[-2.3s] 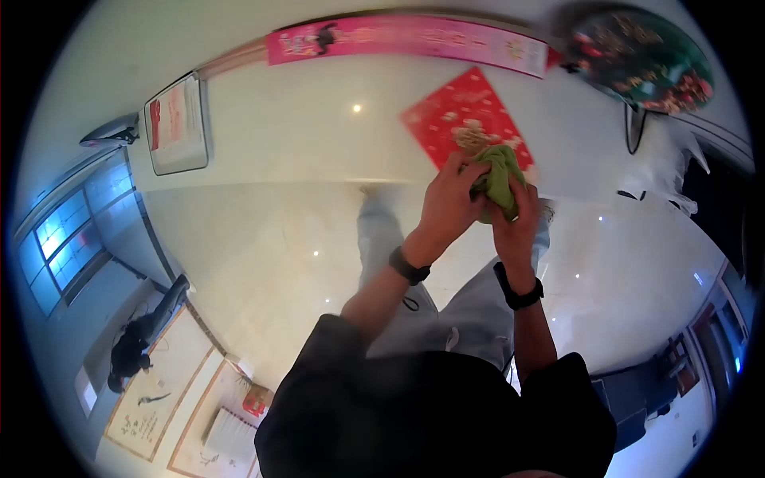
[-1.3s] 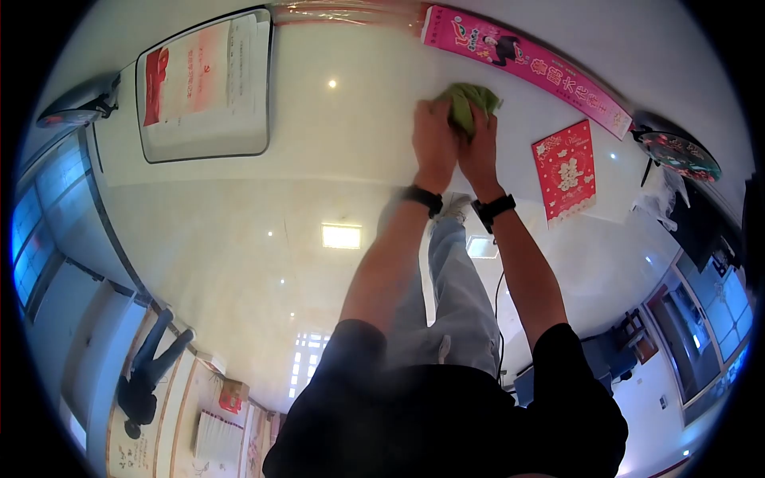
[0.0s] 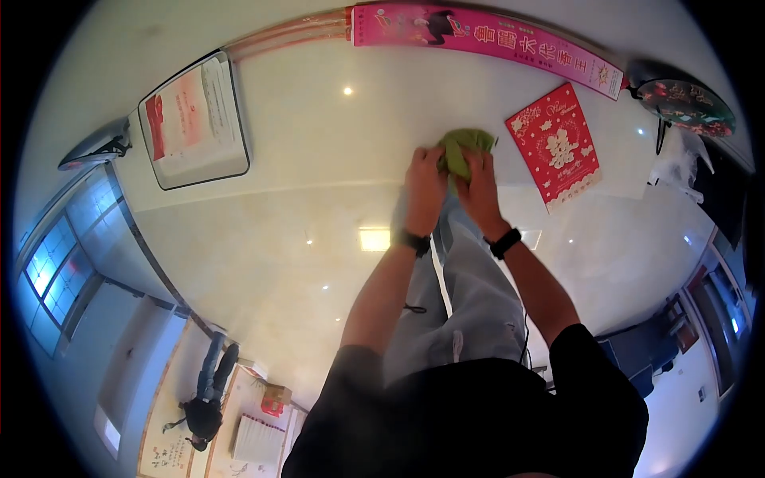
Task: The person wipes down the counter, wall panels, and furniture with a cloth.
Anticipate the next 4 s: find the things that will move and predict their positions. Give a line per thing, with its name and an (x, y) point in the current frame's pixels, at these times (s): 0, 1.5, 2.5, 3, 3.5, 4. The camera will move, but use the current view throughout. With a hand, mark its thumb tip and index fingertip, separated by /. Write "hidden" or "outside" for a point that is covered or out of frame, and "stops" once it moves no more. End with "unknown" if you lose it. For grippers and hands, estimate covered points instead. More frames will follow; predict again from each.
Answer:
green cloth: (464, 151) (307, 127) (341, 211) hidden hidden hidden
left hand: (443, 165)/(442, 149) (290, 145)/(292, 131) (299, 193)/(318, 162) unknown
right hand: (460, 174)/(464, 147) (304, 151)/(309, 121) (341, 224)/(366, 179) unknown

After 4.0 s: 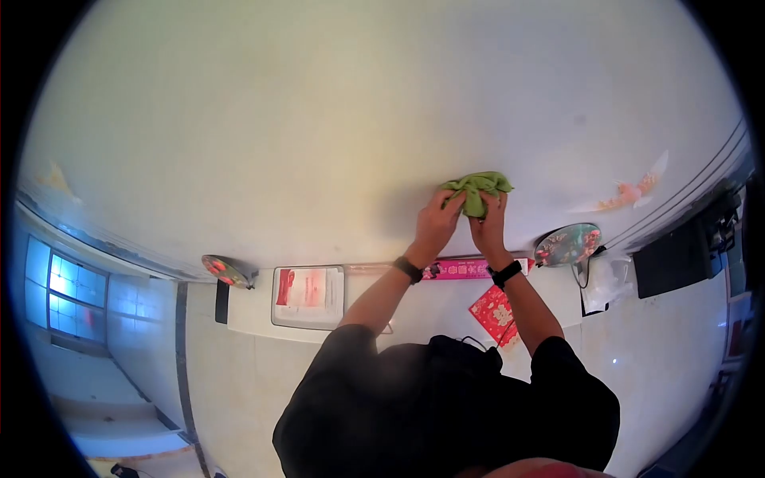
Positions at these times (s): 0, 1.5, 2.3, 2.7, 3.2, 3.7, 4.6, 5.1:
green cloth: (477, 190) (253, 206) (294, 130) (319, 167) (375, 303) (411, 318) (395, 322) (376, 339)
left hand: (458, 205)/(464, 191) (249, 215)/(241, 205) (283, 151)/(270, 137) (306, 186)/(298, 175) (365, 295)/(366, 291) (406, 329)/(405, 314) (390, 336)/(390, 325) (371, 350)/(370, 340)
right hand: (474, 209)/(480, 188) (261, 224)/(253, 203) (310, 148)/(297, 118) (329, 180)/(326, 160) (375, 300)/(377, 287) (410, 331)/(414, 319) (396, 336)/(395, 326) (372, 352)/(374, 345)

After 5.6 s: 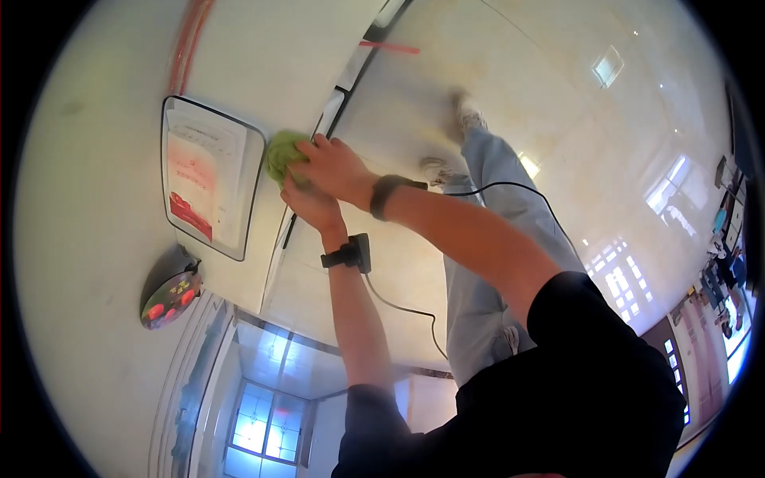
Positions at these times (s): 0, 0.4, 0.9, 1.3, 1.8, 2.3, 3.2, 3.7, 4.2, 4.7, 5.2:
green cloth: (287, 155) (310, 99) (303, 158) (289, 267) (240, 300) (227, 281) (240, 294) (207, 265) (268, 308) (141, 392) (87, 420)
left hand: (318, 167)/(298, 161) (340, 118)/(313, 108) (319, 179)/(303, 170) (298, 279)/(285, 269) (250, 308)/(238, 305) (235, 290)/(226, 283) (247, 302)/(240, 297) (213, 274)/(210, 268) (267, 309)/(261, 301) (154, 394)/(139, 396) (100, 414)/(95, 423)
right hand: (313, 173)/(301, 165) (337, 114)/(319, 105) (331, 169)/(313, 161) (299, 278)/(286, 266) (251, 305)/(237, 303) (239, 286)/(224, 279) (247, 303)/(233, 295) (220, 269)/(205, 265) (270, 311)/(261, 299) (157, 393)/(137, 392) (97, 417)/(91, 425)

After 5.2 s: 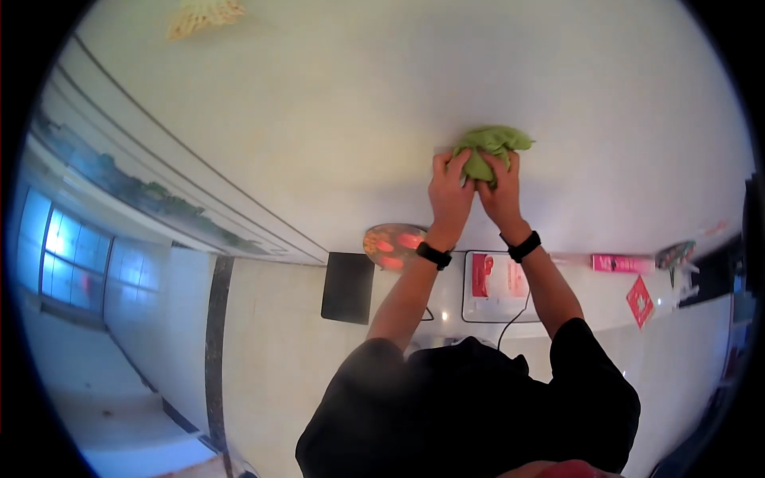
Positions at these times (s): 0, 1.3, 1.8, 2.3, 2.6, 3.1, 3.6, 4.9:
green cloth: (490, 149) (557, 170) (408, 133) (308, 149) (334, 141) (358, 160) (405, 154) (215, 181)
left hand: (466, 174)/(467, 150) (538, 182)/(547, 166) (389, 158)/(387, 137) (301, 172)/(292, 155) (324, 163)/(318, 148) (347, 181)/(341, 163) (389, 173)/(386, 154) (215, 194)/(208, 183)
right hand: (482, 176)/(481, 148) (546, 187)/(555, 167) (407, 157)/(403, 133) (315, 173)/(302, 149) (344, 164)/(335, 140) (366, 184)/(359, 159) (406, 173)/(403, 150) (218, 192)/(213, 180)

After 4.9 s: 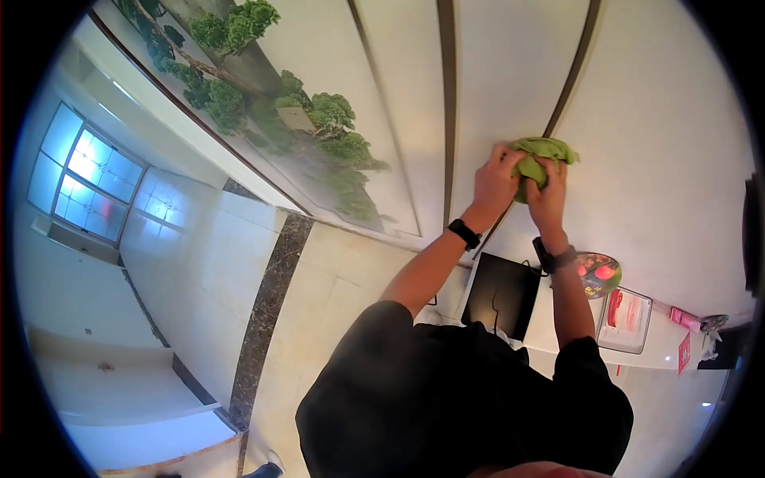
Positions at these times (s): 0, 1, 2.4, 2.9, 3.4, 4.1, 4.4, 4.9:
green cloth: (538, 160) (526, 130) (474, 137) (443, 105) (503, 140) (539, 155) (560, 152) (474, 151)
left hand: (515, 173)/(522, 156) (503, 143)/(510, 119) (452, 149)/(455, 125) (421, 118)/(422, 95) (480, 150)/(487, 131) (518, 165)/(524, 144) (536, 162)/(544, 141) (453, 162)/(456, 144)
right hand: (532, 176)/(537, 157) (518, 151)/(526, 124) (471, 153)/(473, 130) (441, 127)/(440, 99) (497, 160)/(503, 138) (532, 175)/(541, 154) (551, 170)/(559, 152) (472, 167)/(474, 148)

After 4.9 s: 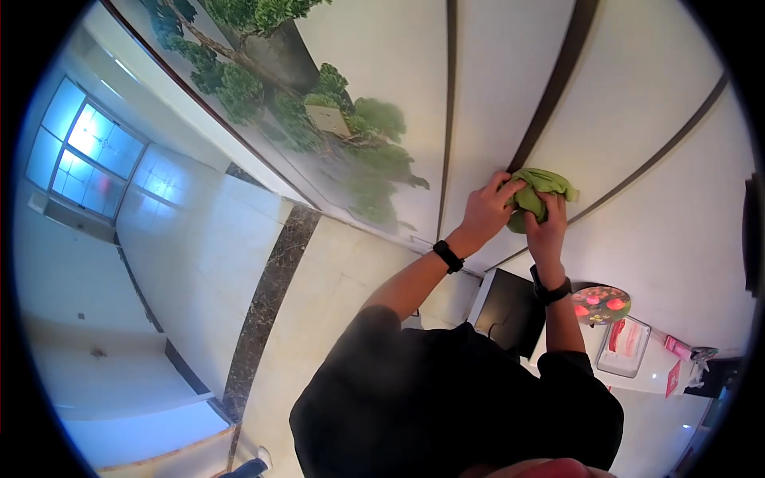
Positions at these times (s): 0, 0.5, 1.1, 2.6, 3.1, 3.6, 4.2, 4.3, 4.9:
green cloth: (537, 195) (376, 126) (343, 118) (436, 144) (429, 145) (499, 130) (550, 197) (567, 199) (570, 204)
left hand: (511, 201)/(520, 184) (362, 139)/(360, 116) (327, 131)/(327, 111) (411, 152)/(418, 132) (407, 154)/(412, 137) (471, 136)/(485, 115) (524, 201)/(543, 185) (540, 202)/(561, 187) (538, 205)/(559, 190)
right hand: (531, 210)/(538, 192) (373, 146)/(373, 119) (339, 140)/(340, 114) (430, 163)/(441, 147) (416, 163)/(429, 146) (486, 153)/(504, 130) (538, 215)/(554, 198) (555, 214)/(572, 199) (562, 217)/(574, 203)

